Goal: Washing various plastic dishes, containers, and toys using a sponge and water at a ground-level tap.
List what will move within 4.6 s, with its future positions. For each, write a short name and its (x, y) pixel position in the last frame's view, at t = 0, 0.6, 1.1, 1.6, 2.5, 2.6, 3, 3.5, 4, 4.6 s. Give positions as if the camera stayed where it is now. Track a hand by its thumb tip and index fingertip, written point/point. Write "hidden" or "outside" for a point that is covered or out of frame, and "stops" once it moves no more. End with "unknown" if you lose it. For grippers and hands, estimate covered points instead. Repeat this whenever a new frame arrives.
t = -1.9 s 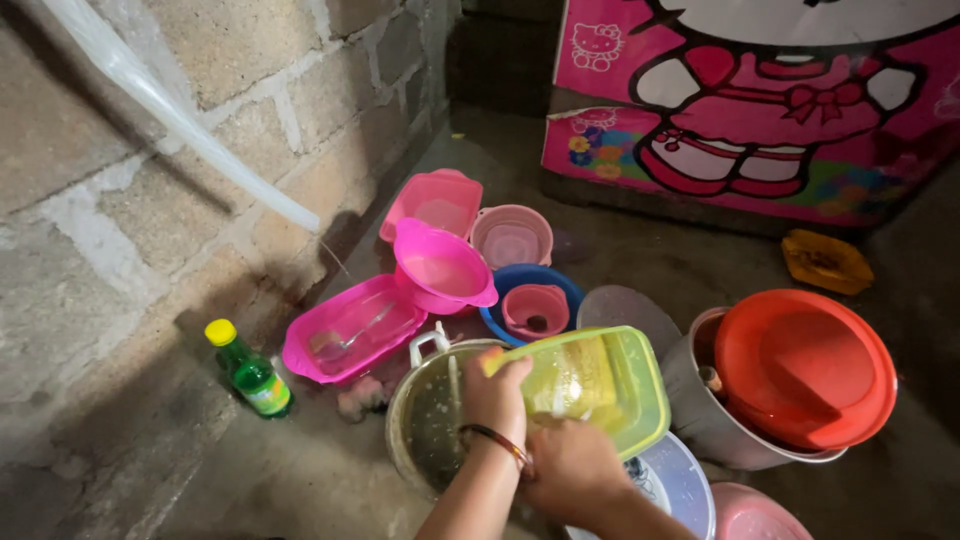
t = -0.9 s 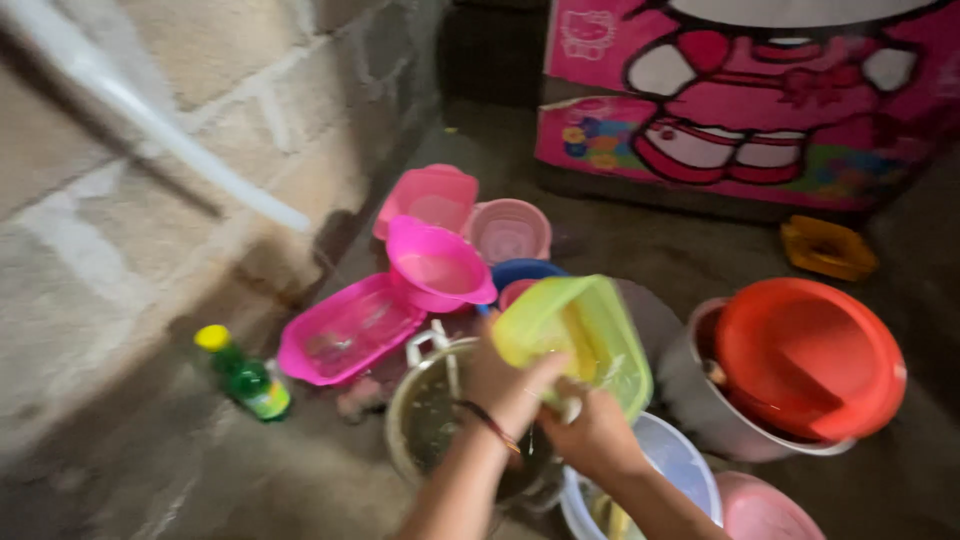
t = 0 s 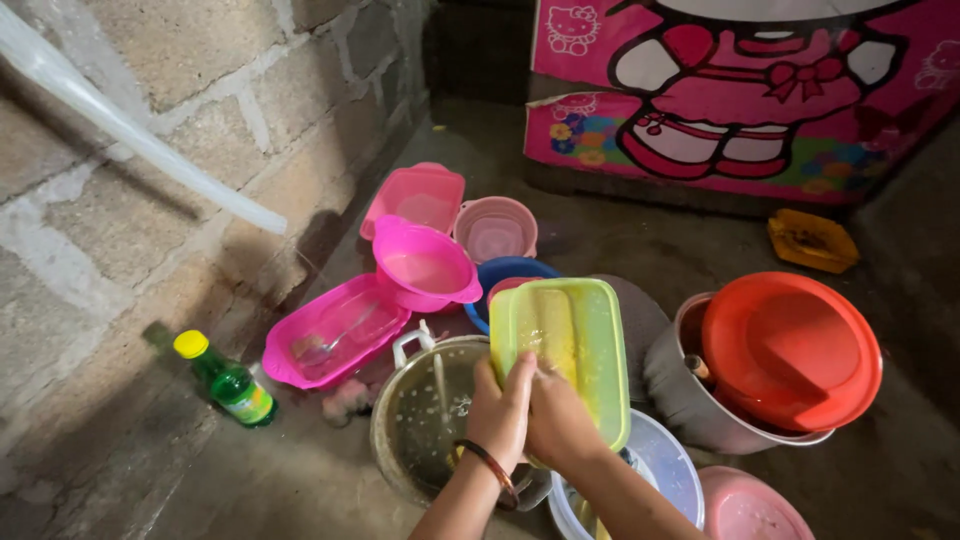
lime green plastic container: (561, 357) (570, 352) (556, 368) (591, 382) (529, 382) (542, 361) (542, 353) (516, 419) (579, 369) (538, 398)
worn beige dish sponge: (558, 389) (556, 379) (619, 407) (692, 439) (661, 397) (510, 409) hidden hidden hidden (609, 332)
left hand: (533, 357)/(514, 357) (513, 342)/(505, 330) (513, 345)/(519, 347) (479, 350)/(544, 363) (443, 340)/(472, 346) (438, 341)/(466, 344) (464, 327)/(480, 350) (498, 332)/(499, 366) (488, 328)/(489, 371) (484, 324)/(486, 370)
right hand: (519, 390)/(525, 368) (542, 421)/(528, 404) (520, 454)/(522, 430) (679, 330)/(631, 350) (577, 355)/(575, 358) (517, 386)/(516, 381) (514, 378)/(511, 366) (515, 359)/(525, 364) (512, 389)/(515, 381) (580, 340)/(587, 339)

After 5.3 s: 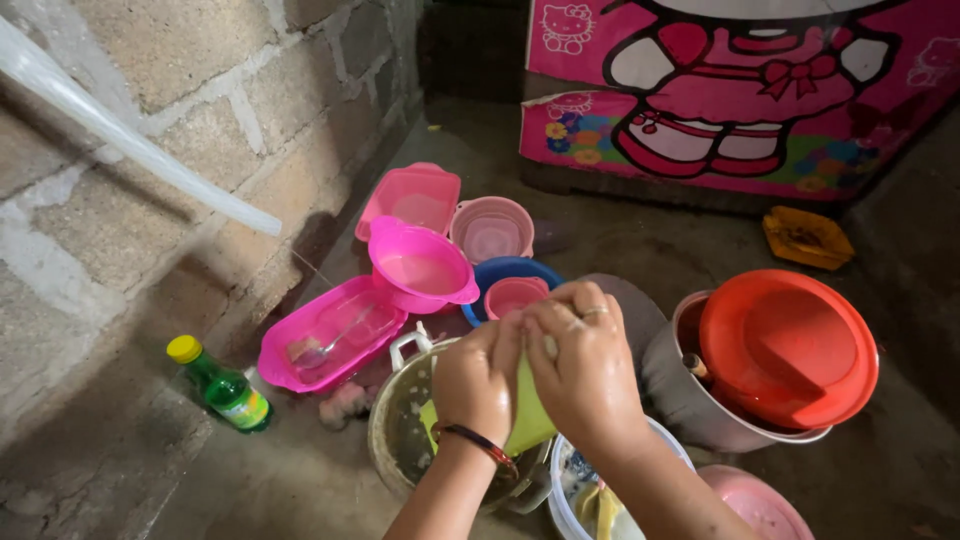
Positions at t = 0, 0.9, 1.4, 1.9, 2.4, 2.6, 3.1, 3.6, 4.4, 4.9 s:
lime green plastic container: (522, 405) (517, 403) (446, 423) (455, 385) stops
green dish soap bottle: (230, 393) (230, 393) (230, 393) (217, 407) (278, 351) (454, 397) (600, 448) (591, 468) (529, 454) (525, 462)
yellow bottle cap: (183, 348) (183, 348) (183, 348) (166, 361) (307, 267) (543, 332) (684, 349) (670, 358) (642, 412) (643, 396)
worn beige dish sponge: (549, 345) (589, 460) (602, 495) stops
left hand: (521, 316)/(519, 341) (488, 324)/(490, 352) (498, 383)/(475, 388) (229, 353)/(167, 352) (373, 286)/(339, 278) (553, 353)/(529, 316) (623, 436)/(606, 369) (584, 492)/(611, 452) (521, 490)/(522, 447) (513, 497)/(515, 455)
right hand: (536, 325)/(536, 311) (566, 349)/(575, 357) (598, 431)/(604, 431) (584, 410)/(588, 412) (524, 335)/(523, 329) (536, 306)/(554, 309) (612, 335)/(635, 339) (626, 341)/(630, 343) (609, 393)/(592, 393) (624, 412)/(585, 384)

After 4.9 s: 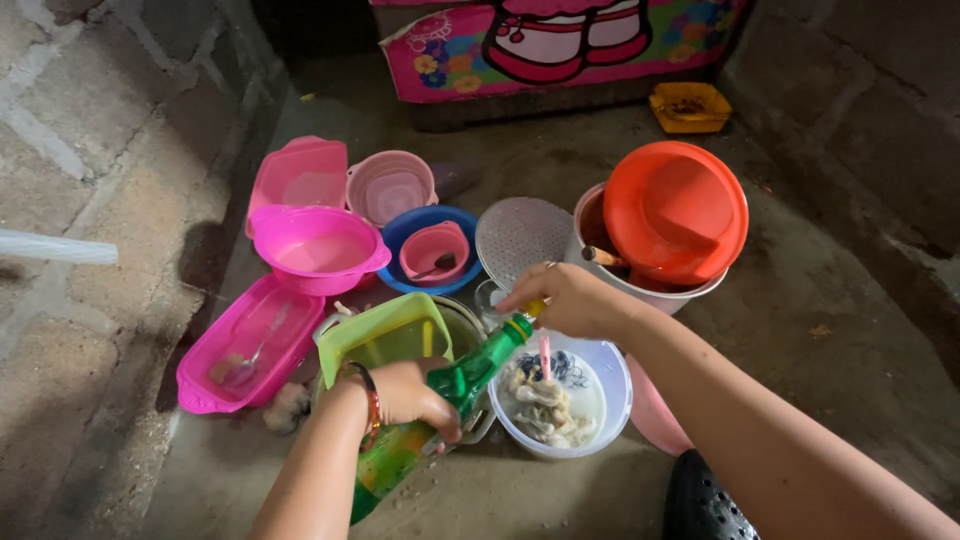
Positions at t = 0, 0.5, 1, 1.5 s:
green dish soap bottle: (439, 408) (441, 413) (443, 408) (454, 378)
left hand: (453, 441)/(454, 400) (446, 465)/(450, 394) (450, 461)/(455, 382) (467, 418)/(461, 343)
right hand: (544, 327)/(502, 312) (558, 320)/(523, 309) (557, 324)/(526, 312) (541, 306)/(516, 291)

